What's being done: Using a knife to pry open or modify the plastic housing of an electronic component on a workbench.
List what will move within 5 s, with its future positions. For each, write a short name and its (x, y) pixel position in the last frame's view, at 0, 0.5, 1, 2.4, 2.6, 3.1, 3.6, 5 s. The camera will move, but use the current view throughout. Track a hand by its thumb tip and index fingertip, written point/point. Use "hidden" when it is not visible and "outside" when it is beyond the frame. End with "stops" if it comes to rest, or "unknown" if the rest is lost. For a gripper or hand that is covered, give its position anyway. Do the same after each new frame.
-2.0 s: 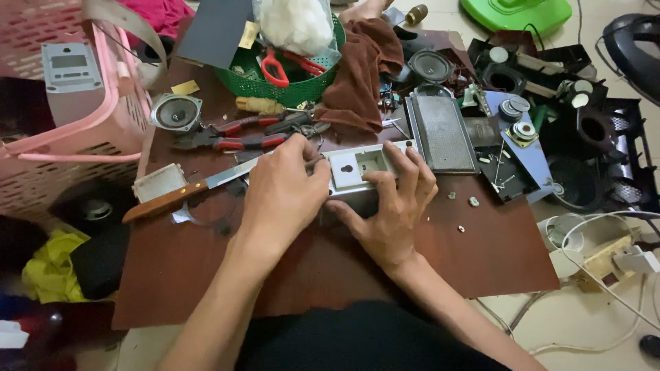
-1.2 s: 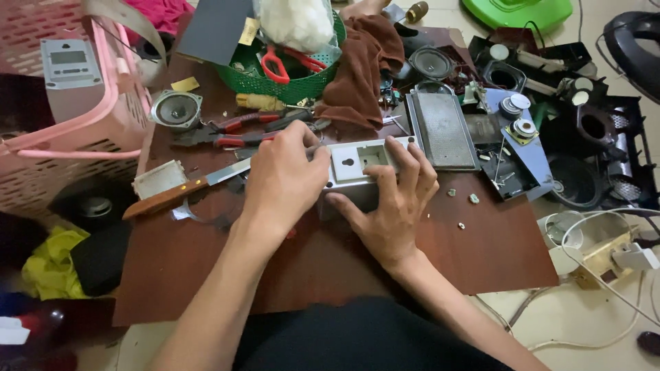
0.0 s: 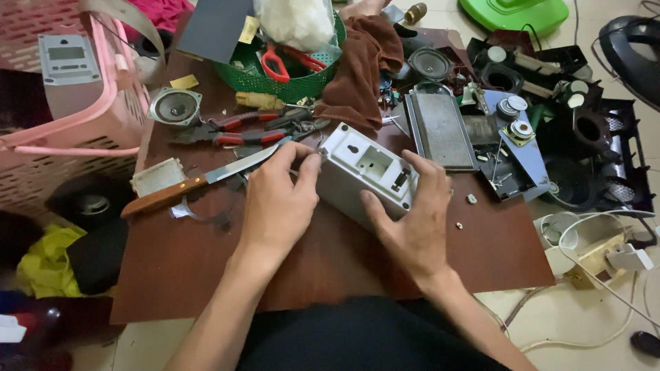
grey plastic speaker housing: (365, 173) (358, 170) (359, 171) (354, 157) (350, 159) (354, 157) (350, 158) (355, 155)
left hand: (315, 159)/(317, 166) (319, 154)/(320, 156) (330, 166)/(327, 167) (330, 169)/(328, 170) (307, 144)/(306, 148) (325, 166)/(323, 169) (304, 142)/(303, 146) (345, 186)/(345, 192)
right hand: (368, 193)/(405, 154) (344, 223)/(395, 173) (345, 221)/(397, 171) (340, 203)/(396, 157) (340, 204)/(392, 159) (340, 201)/(396, 160) (339, 202)/(394, 158) (346, 198)/(399, 157)

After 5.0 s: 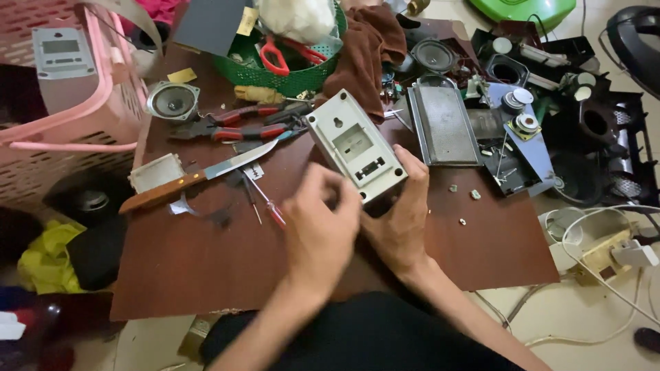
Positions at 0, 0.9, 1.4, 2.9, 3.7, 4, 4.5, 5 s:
razor blade: hidden hidden hidden (354, 183) hidden hidden (318, 131) (321, 128)
left hand: (346, 183)/(346, 189) (317, 144)/(317, 146) (320, 150)/(317, 151) (354, 188)/(353, 191) (353, 186)/(350, 189) (347, 179)/(344, 181) (317, 136)/(316, 141) (325, 133)/(321, 137)

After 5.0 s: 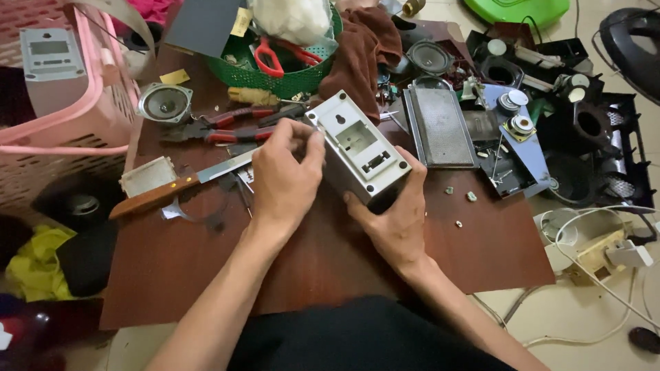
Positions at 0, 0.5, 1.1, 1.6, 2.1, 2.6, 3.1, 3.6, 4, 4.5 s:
grey plastic speaker housing: (359, 150) (357, 150) (357, 149) (356, 148) (357, 148) (356, 147) (357, 148) (350, 160) (349, 163) (354, 167)
razor blade: (316, 130) (325, 139) (335, 150) (336, 153) (337, 157) (337, 161) (345, 165) (320, 159) (303, 155) (298, 154)
left hand: (320, 135)/(316, 139) (323, 139)/(319, 139) (338, 156)/(333, 159) (351, 172)/(348, 173) (345, 168)/(342, 170) (338, 168)/(336, 173) (346, 171)/(343, 176) (324, 163)/(324, 168) (304, 156)/(306, 165) (297, 155)/(302, 165)
right hand: (344, 198)/(401, 149) (345, 197)/(398, 150) (345, 195)/(398, 149) (344, 196)/(399, 148) (344, 199)/(399, 149) (344, 198)/(399, 149) (346, 196)/(403, 146) (360, 219)/(390, 157) (345, 220)/(367, 170) (318, 219)/(352, 167)

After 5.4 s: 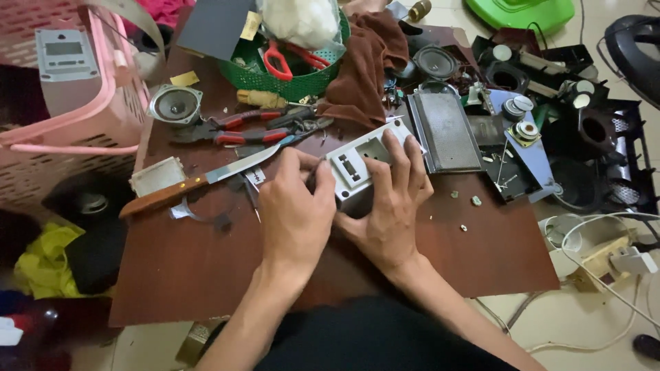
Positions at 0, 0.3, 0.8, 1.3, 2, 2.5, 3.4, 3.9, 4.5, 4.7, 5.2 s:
grey plastic speaker housing: (369, 166) (370, 165) (367, 160) (382, 173) (385, 171) stops
wooden-handled knife: (197, 181) (197, 181) (197, 181) (197, 181) (197, 181) (204, 182) (258, 184) (240, 181) (203, 170) (210, 173) (219, 141)
left hand: (323, 163)/(317, 169) (324, 165)/(318, 167) (340, 187)/(337, 194) (320, 179)/(316, 187) (269, 157)/(263, 155) (248, 167)/(242, 151) (325, 188)/(321, 168) (350, 187)/(356, 181) (306, 155)/(318, 164) (313, 158)/(322, 163) (334, 153)/(336, 155)
right hand: (330, 201)/(361, 163) (331, 199)/(361, 163) (333, 198)/(368, 164) (351, 200)/(357, 171) (350, 191)/(357, 151) (348, 203)/(338, 192) (360, 173)/(372, 185) (355, 178)/(347, 195) (347, 200)/(382, 148) (335, 200)/(382, 149) (337, 193)/(382, 154)

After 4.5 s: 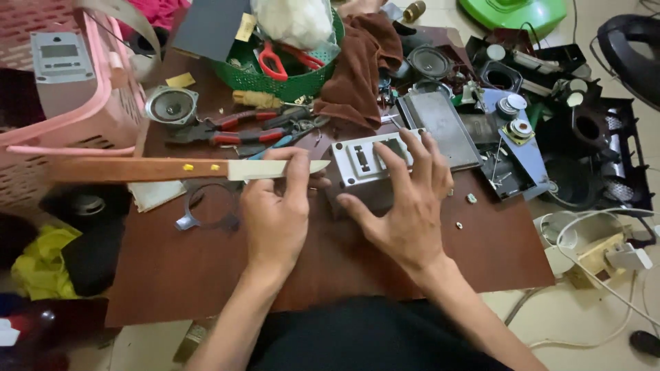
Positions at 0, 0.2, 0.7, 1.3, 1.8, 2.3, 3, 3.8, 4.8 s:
wooden-handled knife: (196, 169) (204, 172) (212, 140) (226, 142) (223, 133) (224, 144) (227, 168) (215, 150) (197, 172)
left hand: (300, 154)/(313, 162) (307, 157)/(317, 161) (329, 151)/(330, 153) (341, 163)/(344, 168) (340, 157)/(346, 158) (341, 167)/(346, 172) (343, 173)/(344, 172) (328, 151)/(330, 151) (315, 162)/(320, 162)
right hand: (342, 198)/(377, 146) (330, 198)/(376, 147) (332, 191)/(376, 152) (335, 193)/(373, 153) (333, 192)/(373, 151) (331, 192)/(372, 150) (335, 191)/(373, 151) (334, 191)/(372, 151) (339, 206)/(361, 157)

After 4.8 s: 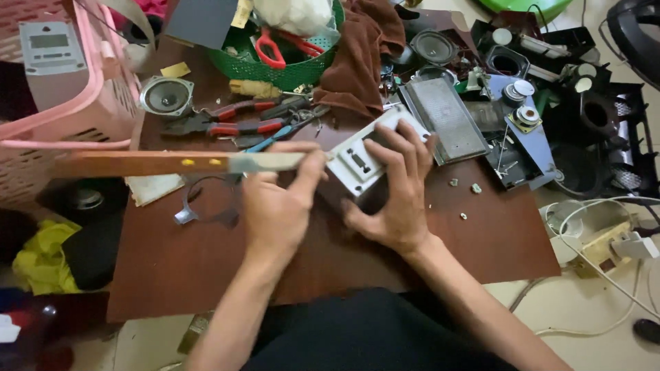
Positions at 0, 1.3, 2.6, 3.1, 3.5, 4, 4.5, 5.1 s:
grey plastic speaker housing: (375, 157) (375, 129) (372, 129) (376, 126) stops
wooden-handled knife: (196, 163) (229, 104) (235, 119) (266, 171) (242, 165) (266, 200) (248, 187) (241, 173)
left hand: (318, 153)/(323, 153) (349, 127)/(348, 123) (349, 125)/(347, 123) (365, 152)/(366, 153) (361, 157)/(359, 154) (354, 145)/(353, 138) (354, 153)/(361, 152) (356, 151)/(361, 152)
right hand: (342, 198)/(365, 148) (350, 185)/(411, 137) (354, 185)/(410, 137) (355, 177)/(414, 133) (352, 176)/(413, 135) (348, 178)/(410, 133) stops

